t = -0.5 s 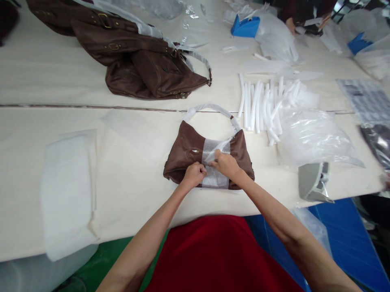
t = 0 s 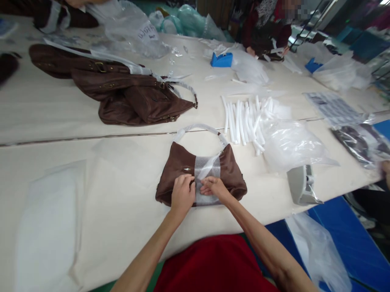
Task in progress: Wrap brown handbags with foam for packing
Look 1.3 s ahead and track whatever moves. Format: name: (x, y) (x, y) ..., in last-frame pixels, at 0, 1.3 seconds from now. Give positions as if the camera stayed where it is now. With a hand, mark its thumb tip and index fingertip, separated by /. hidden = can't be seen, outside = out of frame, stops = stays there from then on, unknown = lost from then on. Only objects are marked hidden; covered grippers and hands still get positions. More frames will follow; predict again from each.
left hand: (193, 182)/(196, 178) (205, 179)/(202, 164)
right hand: (200, 181)/(202, 183) (209, 176)/(209, 164)

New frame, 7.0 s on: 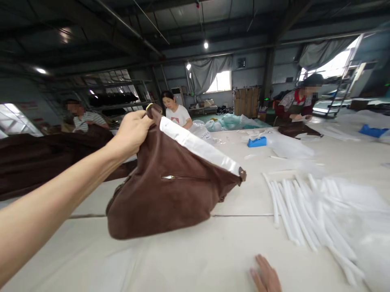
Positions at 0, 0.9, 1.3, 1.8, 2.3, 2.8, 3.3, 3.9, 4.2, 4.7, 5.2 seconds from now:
brown handbag: (171, 185) outside outside outside outside outside outside outside outside outside outside
left hand: (160, 112)/(157, 121) outside outside (249, 285)/(238, 281) outside outside (269, 263)/(273, 263) (288, 262)/(285, 265) (291, 270)/(287, 275) outside outside
right hand: (254, 264)/(253, 250) outside outside outside outside (293, 285)/(296, 284) (298, 283)/(297, 281) outside outside outside outside

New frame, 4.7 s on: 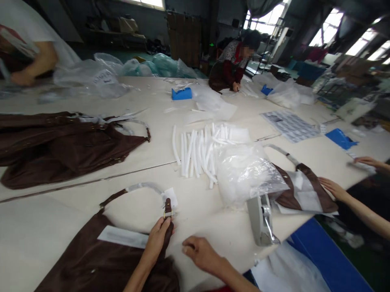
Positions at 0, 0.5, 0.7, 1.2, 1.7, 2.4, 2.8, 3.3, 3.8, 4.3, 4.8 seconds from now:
brown handbag: (110, 261) (123, 249) (120, 255) outside outside outside outside outside outside outside outside
small white foam sheet: hidden hidden hidden (236, 210) (212, 205) (153, 229) (154, 228) (158, 219) (160, 216) (159, 218) (157, 222)
left hand: (172, 217)/(172, 221) (175, 215)/(174, 217) (174, 217)/(173, 218) (166, 222)/(167, 223) (150, 235)/(155, 226) (156, 229)/(162, 229) (159, 225)/(157, 239) (159, 219)/(160, 215) (160, 219)/(158, 215) (146, 223)/(154, 221) (154, 219)/(166, 216)
right hand: (184, 249)/(183, 250) (246, 205)/(249, 200) (246, 206)/(246, 204) (247, 223)/(247, 218) (224, 211)/(228, 211) (159, 214)/(162, 218) (156, 219)/(159, 219) (157, 217)/(162, 212) (171, 211)/(168, 211) (161, 217)/(161, 222) (156, 220)/(154, 224)

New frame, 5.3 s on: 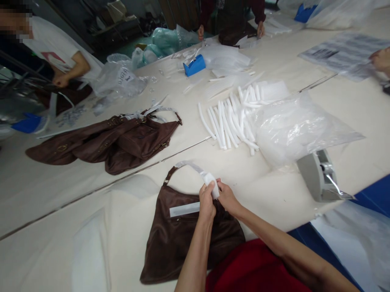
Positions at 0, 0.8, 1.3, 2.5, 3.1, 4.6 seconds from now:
brown handbag: (186, 234) (189, 237) (197, 213) (202, 220) (198, 218) (197, 212)
small white foam sheet: (211, 185) (217, 184) (228, 182) (243, 189) (241, 192) (236, 190)
left hand: (215, 181)/(217, 180) (221, 188)/(222, 190) (232, 186)/(229, 189) (246, 191)/(242, 197) (245, 195)/(244, 199) (240, 191)/(241, 186)
right hand: (212, 189)/(211, 190) (219, 192)/(224, 197) (307, 188)/(303, 190) (340, 213)/(347, 219) (244, 195)/(251, 198) (243, 185)/(237, 195)

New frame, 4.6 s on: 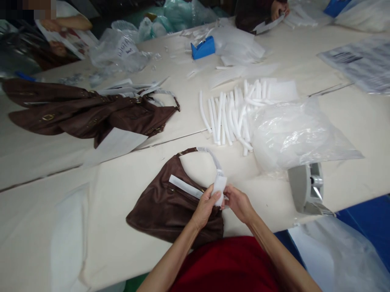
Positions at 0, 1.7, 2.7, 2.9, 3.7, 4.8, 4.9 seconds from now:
brown handbag: (175, 204) (203, 205) (188, 227) (187, 227) (188, 223) (191, 217) (187, 220)
small white foam sheet: (219, 189) (236, 170) stops
small white foam sheet: hidden hidden (212, 190) (201, 190) (195, 186) stops
left hand: (222, 192)/(226, 186) (187, 181)/(183, 179) (188, 190)/(189, 186) (188, 189)/(189, 188) (195, 189)/(192, 181) (194, 188)/(198, 182) (193, 187)/(197, 181)
right hand: (228, 185)/(220, 194) (281, 175)/(278, 173) (214, 185)/(217, 184) (196, 179)/(198, 178) (194, 180)/(198, 177) (199, 185)/(203, 186) (198, 183)/(203, 185)

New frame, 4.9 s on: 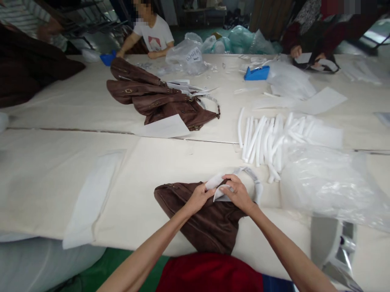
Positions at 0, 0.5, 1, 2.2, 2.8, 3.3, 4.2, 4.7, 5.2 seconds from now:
brown handbag: (202, 217) (204, 215) (205, 209) (205, 210) (206, 216) (220, 216) (218, 218) (211, 217) (208, 219)
small white foam sheet: (218, 187) (217, 184) (215, 183) (220, 184) (222, 187) (221, 183) (222, 187) (224, 190) (224, 193)
left hand: (219, 190)/(221, 185) (218, 191)/(220, 185) (215, 187)/(215, 183) (222, 186)/(218, 194) (225, 191)/(222, 194) (226, 190)/(218, 189) (226, 194)/(218, 193) (227, 195)/(220, 197) (224, 196)/(221, 199)
right hand: (221, 188)/(224, 192) (219, 188)/(221, 174) (224, 190)/(219, 181) (231, 181)/(228, 177) (225, 192)/(225, 193) (266, 218)/(263, 218) (360, 268)/(358, 271) outside (234, 199)/(232, 205)

